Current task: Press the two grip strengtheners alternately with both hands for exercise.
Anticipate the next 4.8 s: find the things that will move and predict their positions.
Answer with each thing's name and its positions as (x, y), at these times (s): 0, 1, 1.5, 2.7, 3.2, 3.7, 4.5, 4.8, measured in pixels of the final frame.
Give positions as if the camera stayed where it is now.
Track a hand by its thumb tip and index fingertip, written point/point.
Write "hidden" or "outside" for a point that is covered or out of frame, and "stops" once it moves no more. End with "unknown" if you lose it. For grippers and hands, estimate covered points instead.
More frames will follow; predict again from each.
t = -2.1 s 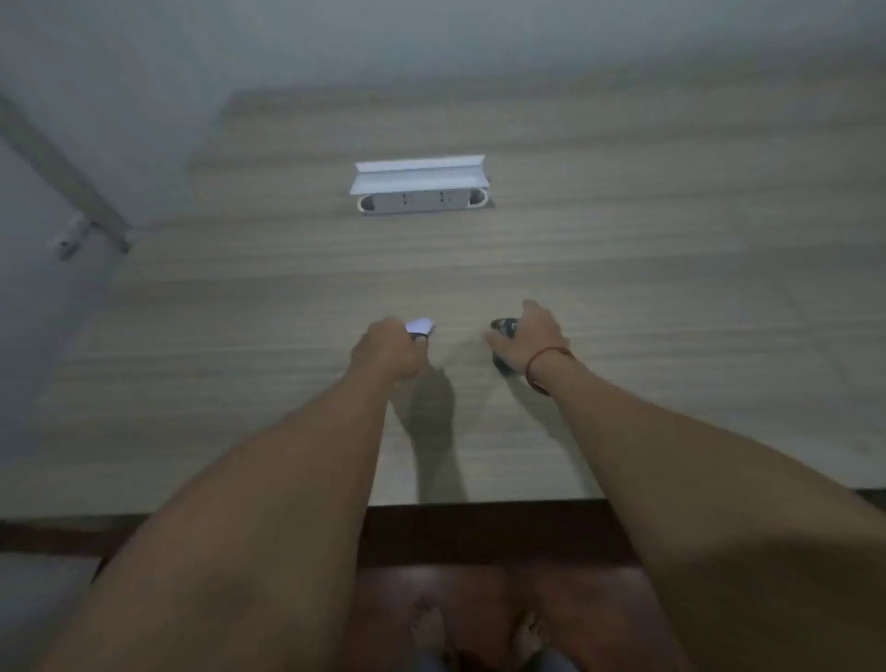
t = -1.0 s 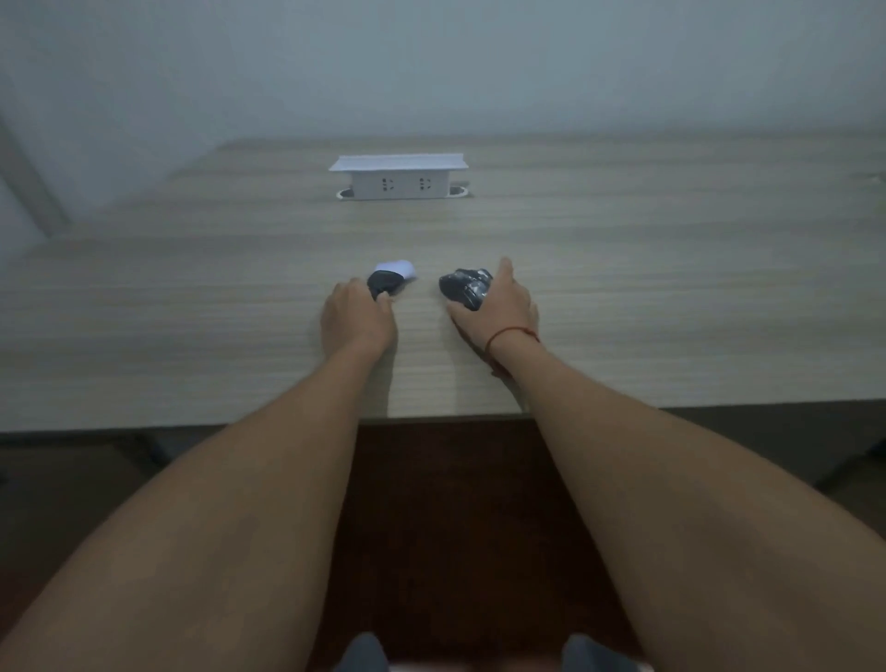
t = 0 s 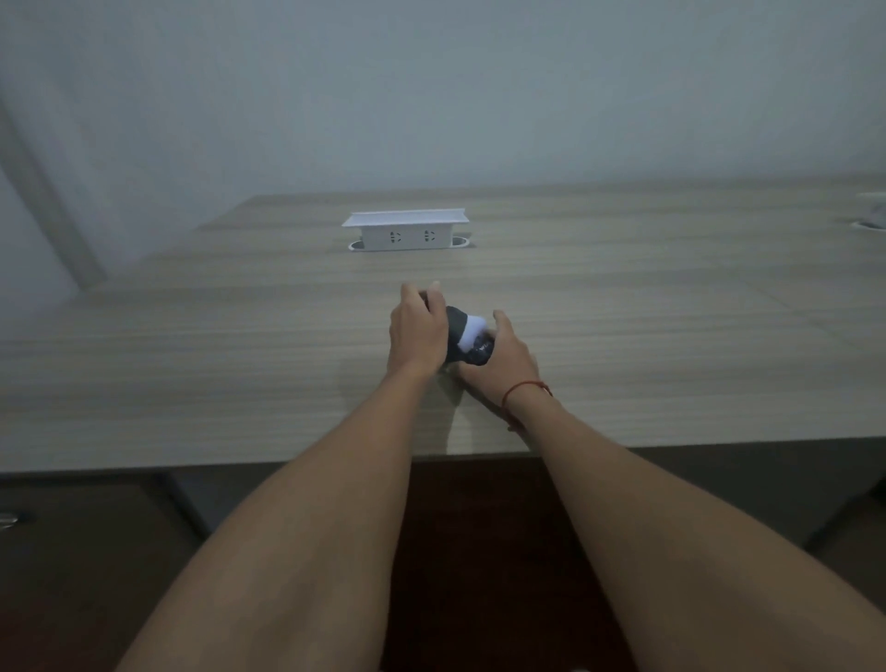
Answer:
black-handled brush with white bristles: (457, 324) (467, 335) (443, 335) (419, 331) (414, 330) (437, 331) (444, 347) (424, 356)
black computer mouse: (478, 348) (485, 350) (476, 345) (468, 346) (459, 351) (466, 355) (475, 346) (461, 339)
left hand: (433, 284)/(429, 300) (438, 300)/(434, 311) (410, 309)/(407, 321) (387, 292)/(386, 312) (384, 289)/(384, 311) (414, 312)/(401, 317) (419, 325)/(413, 329) (398, 325)/(388, 329)
right hand: (449, 366)/(496, 309) (444, 367)/(468, 349) (445, 365)/(465, 347) (448, 363)/(469, 331) (447, 371)/(467, 329) (447, 377)/(469, 336) (454, 366)/(471, 349) (473, 323)/(487, 303)

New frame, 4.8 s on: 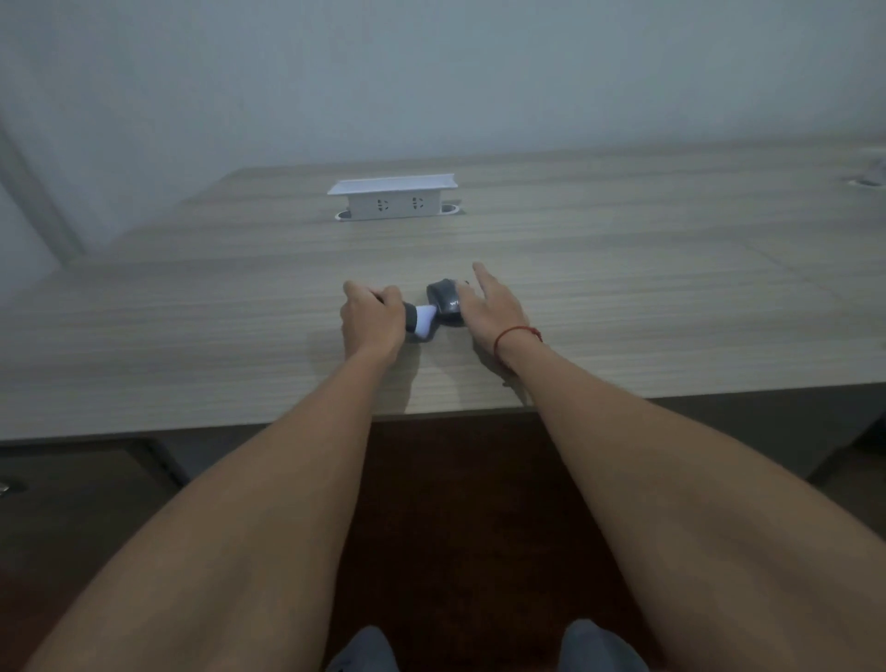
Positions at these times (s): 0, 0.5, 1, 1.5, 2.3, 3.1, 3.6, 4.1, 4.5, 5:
black-handled brush with white bristles: (411, 319) (413, 308) (417, 315) (423, 317) (400, 295) (405, 299) (386, 316) (406, 297) (404, 292) (398, 294)
black computer mouse: (448, 301) (448, 306) (451, 311) (450, 308) (453, 314) (441, 323) (446, 323) stops
left hand: (383, 286)/(373, 292) (384, 281)/(372, 288) (389, 288)/(385, 299) (404, 290)/(411, 308) (369, 282)/(367, 289) (381, 262)/(372, 279) (350, 283)/(338, 295) (378, 259)/(372, 276) (374, 259)/(371, 279) (366, 257)/(364, 276)
right hand: (460, 283)/(474, 265) (456, 285)/(456, 303) (456, 290)/(455, 309) (457, 291)/(455, 311) (426, 332)/(470, 292) (431, 321)/(469, 295) (443, 317)/(463, 297) (428, 312)/(481, 293) (440, 320)/(480, 296) (421, 317)/(467, 296)

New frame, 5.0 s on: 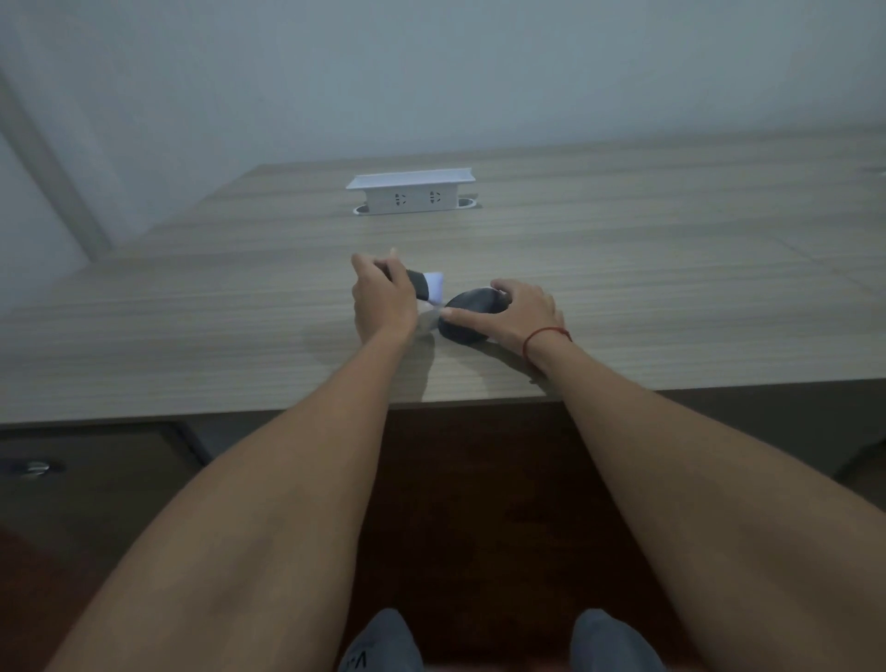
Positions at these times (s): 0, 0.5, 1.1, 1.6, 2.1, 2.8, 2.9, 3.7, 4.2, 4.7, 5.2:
black-handled brush with white bristles: (418, 285) (429, 284) (444, 290) (438, 291) (431, 291) (431, 293) (425, 290) (430, 298) (430, 282) (477, 277) (429, 297)
left hand: (387, 248)/(385, 267) (399, 251)/(397, 269) (419, 253)/(414, 270) (411, 266)/(404, 276) (404, 262)/(398, 274) (399, 269)/(395, 278) (392, 260)/(390, 273) (397, 273)/(395, 280) (401, 253)/(399, 263) (457, 241)/(452, 250) (400, 265)/(395, 276)
right hand: (442, 308)/(486, 288) (457, 314)/(487, 298) (455, 324)/(485, 296) (455, 331)/(481, 295) (457, 333)/(486, 290) (466, 337)/(485, 289) (463, 320)/(492, 282) (482, 293)/(476, 296) (461, 314)/(489, 298) (459, 319)/(485, 302) (472, 305)/(492, 288)

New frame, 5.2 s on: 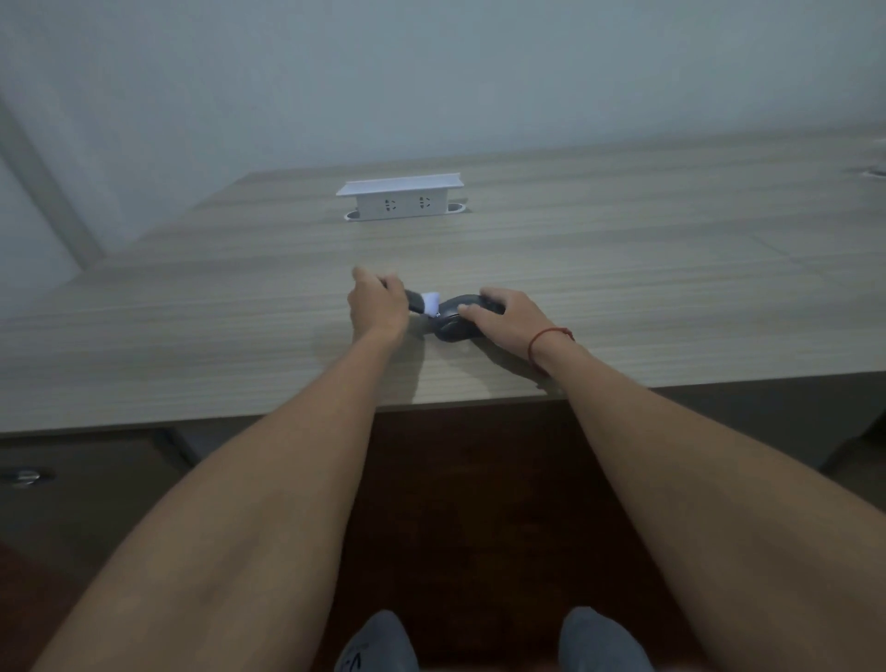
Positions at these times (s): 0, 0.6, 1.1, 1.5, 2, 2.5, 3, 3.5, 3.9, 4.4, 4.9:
black-handled brush with white bristles: (415, 301) (408, 302) (425, 319) (424, 316) (421, 314) (403, 299) (419, 294) (413, 299) (403, 281) (400, 299) (427, 295)
black computer mouse: (465, 316) (461, 309) (461, 304) (461, 304) (457, 303) (463, 302) (459, 310) (455, 316) (441, 321) (449, 324) (462, 317)
left hand: (386, 270)/(382, 281) (378, 270)/(375, 279) (412, 285)/(401, 292) (413, 285)/(406, 293) (407, 281)/(403, 291) (381, 274)/(375, 281) (396, 268)/(385, 276) (388, 274)/(376, 282) (378, 259)/(372, 263) (372, 274)/(366, 283) (410, 268)/(398, 276)
right hand: (458, 308)/(478, 291) (451, 298)/(477, 291) (462, 295)/(481, 291) (458, 297)/(478, 290) (452, 299)/(471, 292) (452, 329)/(474, 298) (458, 336)/(471, 296) (470, 290)/(492, 293) (449, 308)/(476, 289) (415, 325)/(464, 291) (439, 330)/(457, 306)

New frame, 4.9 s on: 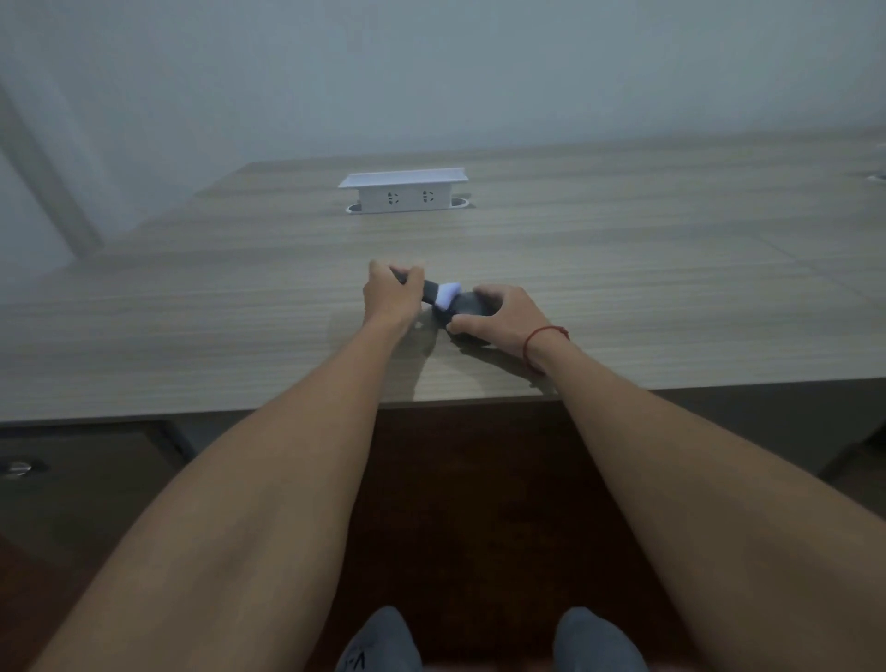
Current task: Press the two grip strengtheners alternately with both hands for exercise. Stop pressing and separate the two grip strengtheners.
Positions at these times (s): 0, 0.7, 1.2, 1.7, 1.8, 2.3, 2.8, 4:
black-handled brush with white bristles: (431, 291) (434, 290) (455, 299) (454, 297) (459, 300) (467, 294) (469, 300) (432, 298)
black computer mouse: (467, 313) (468, 314) (477, 326) (487, 329) (483, 331) (486, 328) (488, 325) (489, 308)
left hand: (414, 262)/(402, 271) (411, 264)/(400, 266) (443, 275)/(434, 286) (441, 275)/(442, 286) (449, 277)/(450, 291) (459, 265)/(446, 270) (459, 272)/(450, 281) (421, 293)/(407, 294)
right hand: (443, 326)/(461, 302) (440, 328)/(460, 320) (450, 333)/(478, 313) (448, 350)/(490, 322) (460, 348)/(491, 320) (457, 338)/(492, 320) (458, 338)/(495, 317) (482, 314)/(511, 289)

